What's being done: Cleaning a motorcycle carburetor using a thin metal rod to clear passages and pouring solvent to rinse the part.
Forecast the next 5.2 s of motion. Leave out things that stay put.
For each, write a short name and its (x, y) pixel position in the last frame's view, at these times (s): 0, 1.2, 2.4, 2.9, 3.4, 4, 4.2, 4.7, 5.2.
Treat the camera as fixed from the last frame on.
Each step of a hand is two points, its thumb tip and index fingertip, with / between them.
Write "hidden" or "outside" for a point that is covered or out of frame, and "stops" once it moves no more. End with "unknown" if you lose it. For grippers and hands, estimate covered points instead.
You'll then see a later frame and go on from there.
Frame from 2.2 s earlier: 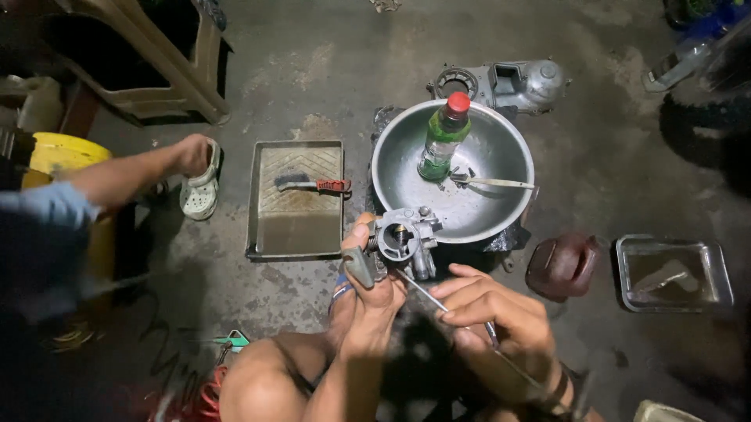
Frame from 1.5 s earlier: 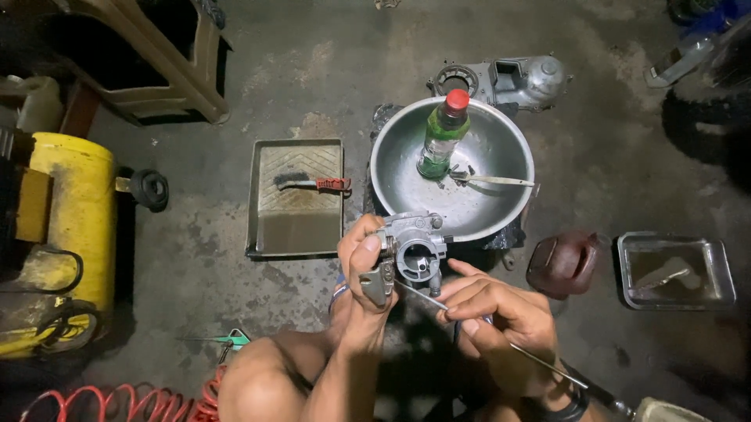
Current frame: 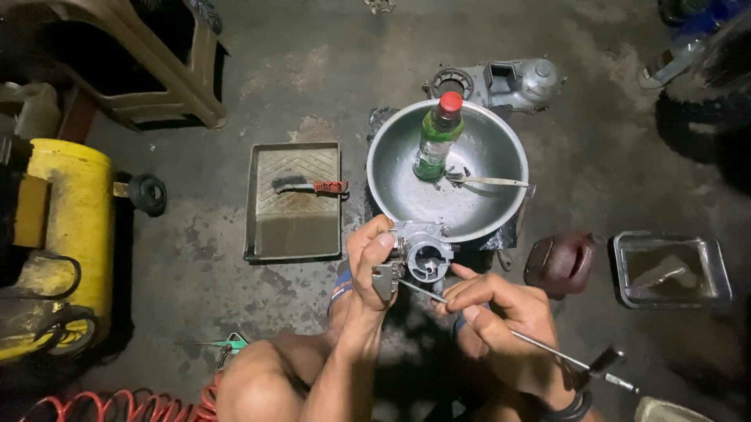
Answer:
silver metal carburetor: (419, 254) (425, 256) (414, 254) (414, 253) (415, 253) (408, 245) (409, 247) (408, 246) (403, 243)
thin metal T-handle rod: (516, 334) (519, 318) (513, 324) (512, 327) (509, 328) (440, 373) (442, 373) (444, 372) (465, 358)
left hand: (385, 240)/(387, 255) (393, 241)/(394, 254) (380, 250)/(381, 254) (380, 256)/(383, 257) (381, 254)/(382, 254) (373, 248)/(381, 250) (376, 251)/(383, 251) (374, 251)/(379, 252) (362, 231)/(370, 250)
right hand: (470, 314)/(454, 313) (471, 299)/(451, 304) (468, 309)/(449, 308) (470, 316)/(449, 313) (459, 306)/(445, 310) (407, 341)/(411, 330) (413, 335)/(410, 328) (417, 340)/(410, 333) (427, 321)/(421, 318)

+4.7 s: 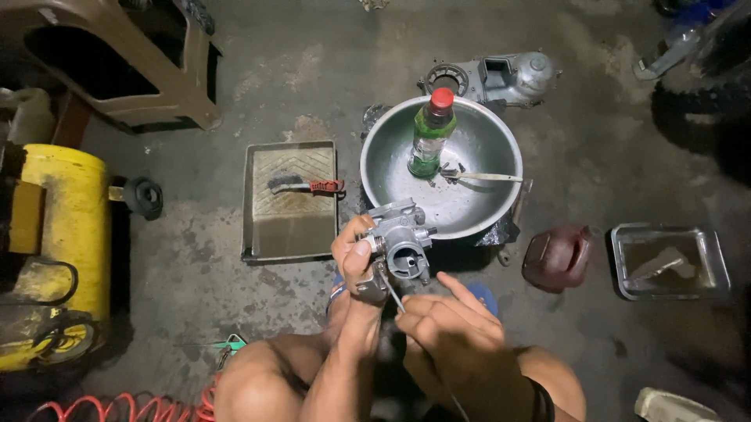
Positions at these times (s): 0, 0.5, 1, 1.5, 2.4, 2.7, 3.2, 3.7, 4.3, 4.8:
thin metal T-handle rod: (437, 369) (456, 355) (465, 336) (471, 336) (478, 335) (483, 339) (487, 338) (489, 343) (496, 344) (499, 346)
left hand: (366, 249)/(372, 250) (353, 229)/(361, 248) (356, 224)/(364, 241) (361, 224)/(363, 246) (361, 225)/(363, 248) (358, 228)/(366, 248) (358, 229)/(366, 247) (361, 233)/(372, 249) (363, 238)/(373, 252) (365, 242)/(374, 253)
right hand: (409, 338)/(401, 331) (418, 318)/(412, 315) (433, 312)/(416, 304) (436, 314)/(422, 306) (441, 309)/(426, 302) (442, 312)/(428, 312) (445, 312)/(431, 312) (445, 317)/(430, 320) (454, 322)/(439, 323) (457, 327)/(438, 324)

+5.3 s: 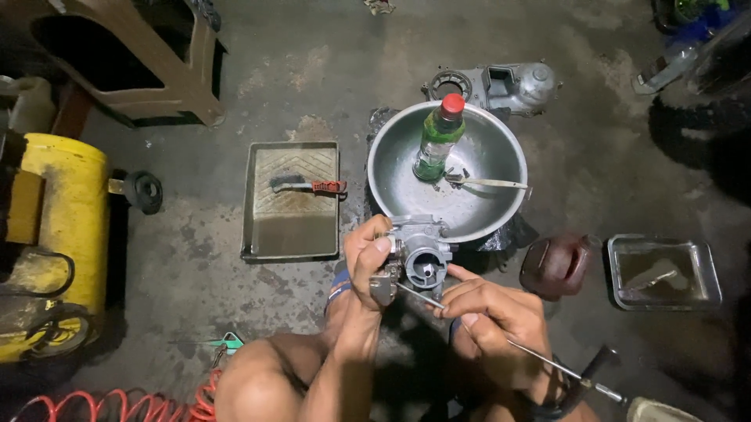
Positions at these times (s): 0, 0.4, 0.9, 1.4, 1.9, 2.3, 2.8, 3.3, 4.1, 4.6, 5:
silver metal carburetor: (417, 253) (410, 248) (395, 239) (389, 239) (398, 251) (404, 257) (404, 256) (403, 253) (387, 229) (416, 234) (443, 212)
thin metal T-handle rod: (510, 341) (491, 351) (455, 375) (469, 353) (506, 352) (514, 355) (523, 352) (516, 351) (564, 322) (505, 271) (522, 268)
left hand: (381, 247)/(382, 256) (375, 243)/(378, 252) (367, 268)/(368, 260) (361, 270)/(364, 266) (359, 267)/(376, 263) (363, 268)/(375, 271) (364, 266)/(376, 271) (394, 282)/(372, 255) (394, 255)/(378, 256) (465, 280)/(424, 279) (481, 270)/(452, 233)
right hand: (465, 322)/(447, 317) (446, 323)/(434, 323) (425, 348)/(419, 346) (430, 328)/(427, 344) (460, 325)/(444, 328) (466, 327)/(455, 333) (475, 325)/(459, 331) (466, 324)/(453, 333) (529, 278)/(521, 268) (452, 259)/(469, 228) (485, 222)/(480, 213)

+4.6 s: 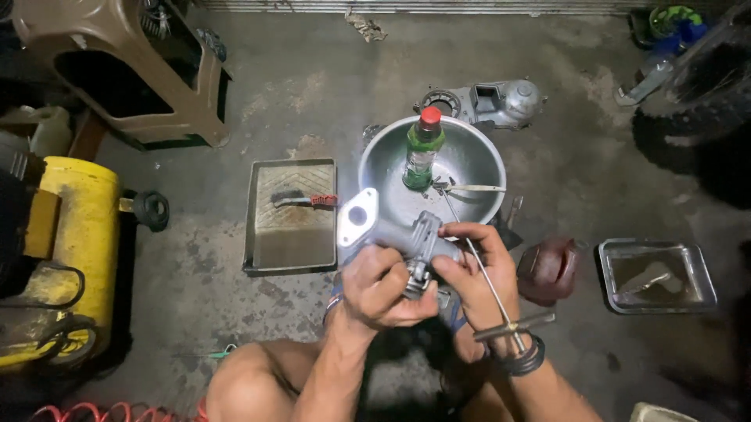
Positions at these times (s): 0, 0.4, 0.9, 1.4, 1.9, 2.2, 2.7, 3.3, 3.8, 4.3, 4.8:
silver metal carburetor: (399, 239) (422, 218) (415, 239) (391, 237) (384, 240) (377, 244) (370, 233) (357, 232) (356, 233) (373, 227) (372, 222)
thin metal T-handle rod: (485, 273) (500, 269) (485, 268) (498, 263) (502, 260) (511, 267) (543, 271) (522, 188) (481, 174) (476, 171) (468, 166)
green plastic bottle with red cap: (422, 150) (422, 150) (422, 150) (422, 150) (422, 150) (422, 150) (422, 150) (422, 150) (422, 150) (426, 154) (446, 92)
left hand: (441, 277)/(405, 279) (453, 266)/(426, 233) (403, 233)/(404, 203) (386, 228)/(381, 223) (388, 233)/(375, 221) (388, 243)/(369, 229) (355, 221)/(370, 225) (336, 221)/(351, 229) (333, 212)/(348, 209) (355, 200)/(374, 199) (349, 203)/(362, 204)
right hand: (435, 263)/(451, 234) (464, 228)/(461, 219) (445, 231)/(443, 235) (453, 228)/(435, 237) (488, 228)/(464, 230) (497, 234)/(475, 231) (562, 238)/(502, 246) (516, 194)/(532, 190) (487, 165)/(490, 177) (417, 175)/(445, 134) (433, 109)/(468, 63)

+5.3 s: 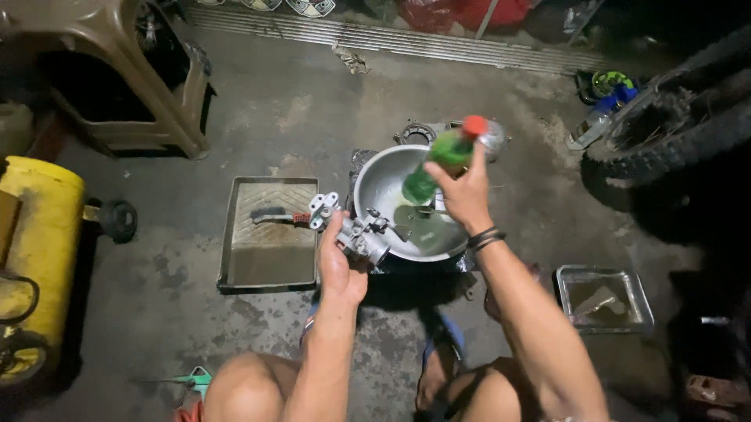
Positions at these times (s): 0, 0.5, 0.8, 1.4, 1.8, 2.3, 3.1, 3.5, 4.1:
silver metal carburetor: (354, 231) (378, 203) (391, 191) (415, 191) (413, 200) stops
green plastic bottle with red cap: (444, 162) (480, 143) (525, 169) (534, 189) (538, 177) (529, 178) (519, 174) stops
left hand: (335, 216)/(345, 215) (359, 186)/(375, 190) (379, 198)/(385, 182) (400, 192)/(418, 180) (401, 194)/(416, 184) (399, 197)/(417, 189) (401, 201)/(415, 192) (402, 203)/(413, 192) (401, 202)/(411, 197)
right hand: (423, 165)/(457, 136) (453, 166)/(467, 110) (496, 204)/(524, 150) (503, 213)/(527, 180) (498, 212)/(547, 172) (486, 223)/(538, 181) (479, 209)/(532, 172) (485, 197)/(541, 180) (479, 201)/(531, 180)

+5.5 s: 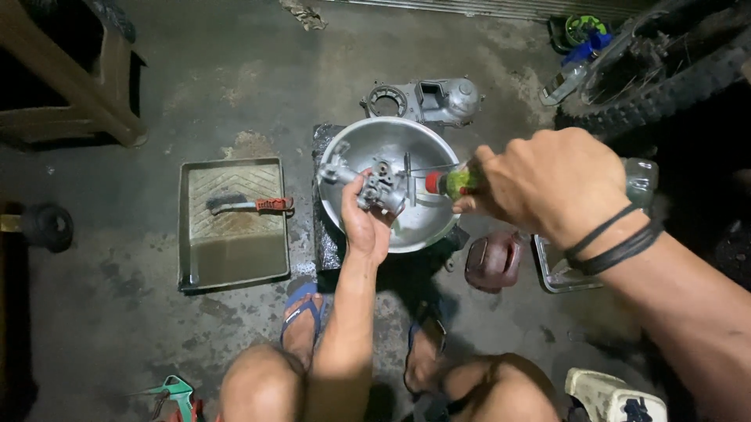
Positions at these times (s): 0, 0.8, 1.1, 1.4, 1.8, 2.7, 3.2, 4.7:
silver metal carburetor: (371, 185) (381, 188) (383, 187) (381, 184) (388, 181) (387, 180) (396, 180) (406, 186)
green plastic bottle with red cap: (530, 183) (527, 175) (523, 170) (526, 178) (537, 173) (519, 180) (537, 181) (528, 164)
left hand: (356, 180)/(374, 167) (378, 185)/(385, 177) (383, 183)/(387, 176) (378, 177)/(386, 177) (392, 176)/(395, 176) (399, 177)/(399, 194) (416, 181)/(396, 187) (414, 192)/(396, 173)
right hand: (466, 202)/(513, 168) (485, 199)/(516, 145) (496, 179)/(489, 143) (473, 212)/(495, 155) (481, 208)/(496, 131) (454, 214)/(497, 158) (463, 217)/(518, 165) (447, 191)/(503, 149)

